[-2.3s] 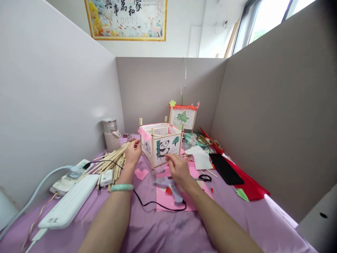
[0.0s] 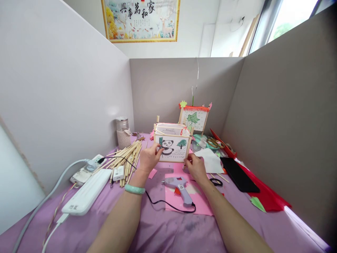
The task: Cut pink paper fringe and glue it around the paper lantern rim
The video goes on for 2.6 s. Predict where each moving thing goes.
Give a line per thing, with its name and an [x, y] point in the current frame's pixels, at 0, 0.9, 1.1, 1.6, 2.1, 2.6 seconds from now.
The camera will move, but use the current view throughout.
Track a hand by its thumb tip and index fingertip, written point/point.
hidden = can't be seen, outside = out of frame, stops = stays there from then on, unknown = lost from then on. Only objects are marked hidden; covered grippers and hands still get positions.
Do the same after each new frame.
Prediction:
left hand: [163, 149]/[160, 147] [118, 140]/[126, 146] [116, 141]/[123, 142] [150, 141]/[149, 135] [154, 142]/[154, 133] [154, 142]/[153, 134]
right hand: [186, 159]/[186, 158] [186, 159]/[186, 158] [186, 158]/[186, 158] [196, 151]/[193, 153] [189, 153]/[192, 143] [188, 154]/[190, 145]

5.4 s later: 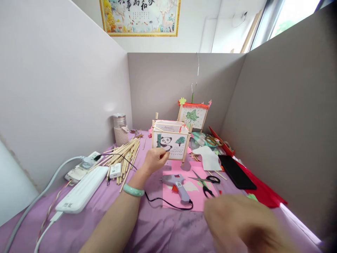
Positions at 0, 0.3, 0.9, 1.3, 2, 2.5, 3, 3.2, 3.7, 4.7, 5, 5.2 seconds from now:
lavender hot glue gun: [177, 184] [178, 185] [147, 173] [138, 170] stops
black-handled scissors: [205, 183] [205, 183] [207, 184] [209, 183] [219, 185] stops
large pink paper sheet: [188, 187] [188, 187] [188, 187] [188, 187] [187, 187] [188, 183] [188, 188] [188, 188] [186, 191] [188, 181] [181, 192] [183, 183]
small pink paper scrap: [151, 170] [151, 170] [151, 170] [151, 170] [151, 170] [151, 170] [151, 170] [151, 170] [149, 171] [149, 170] [164, 181] hidden
left hand: [168, 153]/[162, 161] [175, 178]/[172, 173] [139, 171]/[144, 168] [126, 163]/[134, 154] unknown
right hand: [210, 234]/[205, 227] [185, 192]/[187, 192] [208, 187]/[209, 186] [212, 192]/[210, 190] [210, 207]/[208, 201] [206, 204]/[202, 204] [196, 216]/[195, 202] [194, 209]/[195, 202] [151, 174]/[150, 169] [154, 171]/[154, 171] [170, 180]/[166, 179] [180, 195]/[172, 195]

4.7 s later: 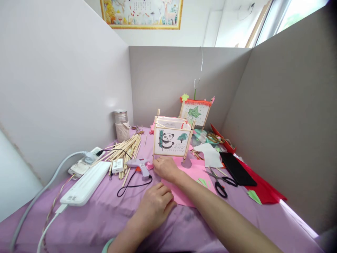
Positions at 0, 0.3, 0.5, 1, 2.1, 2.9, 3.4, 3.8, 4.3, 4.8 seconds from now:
large pink paper sheet: [192, 177] [186, 187] [187, 178] [188, 180] [189, 182] [188, 181] [188, 181] [188, 179] [188, 177] [187, 173]
small pink paper scrap: [151, 166] [166, 176] hidden hidden hidden hidden hidden hidden hidden hidden
left hand: [175, 200]/[173, 203] [166, 190]/[167, 190] [161, 187]/[164, 185] [158, 195]/[164, 194] [159, 197]/[164, 196] [164, 199]/[166, 201] [166, 198]/[165, 198] [166, 194]/[167, 195] [165, 192]/[166, 195] [166, 185]/[165, 190]
right hand: [156, 166]/[156, 167] [173, 176]/[168, 175] [182, 190]/[174, 190] [175, 192]/[170, 191] [171, 191]/[168, 191] [180, 204]/[176, 202] [177, 200]/[176, 203] [175, 200]/[173, 193] [176, 194]/[175, 195] [178, 189]/[177, 192]

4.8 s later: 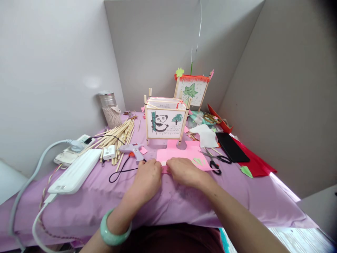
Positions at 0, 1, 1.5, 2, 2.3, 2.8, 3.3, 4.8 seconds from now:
left hand: [161, 167]/[160, 172] [165, 174]/[170, 174] [169, 172]/[171, 173] [168, 174]/[171, 175] [175, 177]/[173, 176] [174, 175]/[175, 174] [173, 175]/[174, 175] [172, 187]/[163, 171]
right hand: [172, 170]/[171, 173] [170, 168]/[172, 166] [185, 160]/[192, 163] [186, 165]/[192, 165] [192, 164]/[191, 164] [173, 190]/[179, 167] [188, 192]/[200, 171] [195, 195]/[203, 177]

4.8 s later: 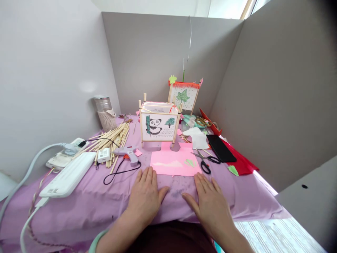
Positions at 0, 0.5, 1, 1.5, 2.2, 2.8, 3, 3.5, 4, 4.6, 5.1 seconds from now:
large pink paper sheet: [174, 160] [176, 159] [182, 156] [180, 144] [195, 151] [177, 154] [190, 161] [176, 152] [169, 147] [175, 150] [193, 154]
small pink paper scrap: hidden hidden hidden hidden [175, 136] [171, 141] [160, 146] hidden hidden hidden hidden
left hand: [165, 187]/[156, 172] [157, 170]/[161, 170] [160, 152]/[158, 147] [151, 136]/[151, 135] [166, 160]/[163, 159] [183, 170]/[187, 178] [194, 185]/[196, 190] [183, 173]/[185, 185] [182, 171]/[183, 182] [178, 169]/[179, 183] [171, 163]/[173, 176]
right hand: [186, 194]/[194, 176] [199, 174]/[201, 160] [221, 155]/[215, 154] [211, 165]/[211, 159] [230, 167]/[227, 166] [198, 172]/[198, 174] [214, 180]/[214, 180] [200, 184]/[197, 179] [187, 174]/[185, 181] [189, 180]/[187, 188] [213, 185]/[211, 192]

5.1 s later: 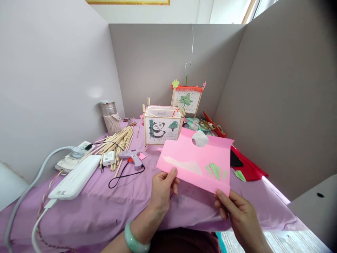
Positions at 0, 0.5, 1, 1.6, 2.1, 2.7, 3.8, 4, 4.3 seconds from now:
large pink paper sheet: [196, 159] [194, 155] [189, 153] [171, 155] [170, 155] [169, 152] [163, 152] [162, 151] [158, 153]
left hand: [175, 168]/[177, 180] [168, 164]/[169, 172] [175, 169]/[174, 185] [176, 170]/[177, 184] [177, 170]/[181, 178] [184, 174]/[187, 177] [183, 174]/[185, 176] [183, 175]/[183, 174] [182, 174]/[181, 172]
right hand: [219, 192]/[217, 199] [201, 185]/[198, 186] [181, 171]/[177, 184] [201, 173]/[197, 180] [200, 176]/[202, 174] [192, 176]/[193, 183] [191, 172]/[194, 177] [190, 172]/[193, 176] [188, 173]/[189, 181]

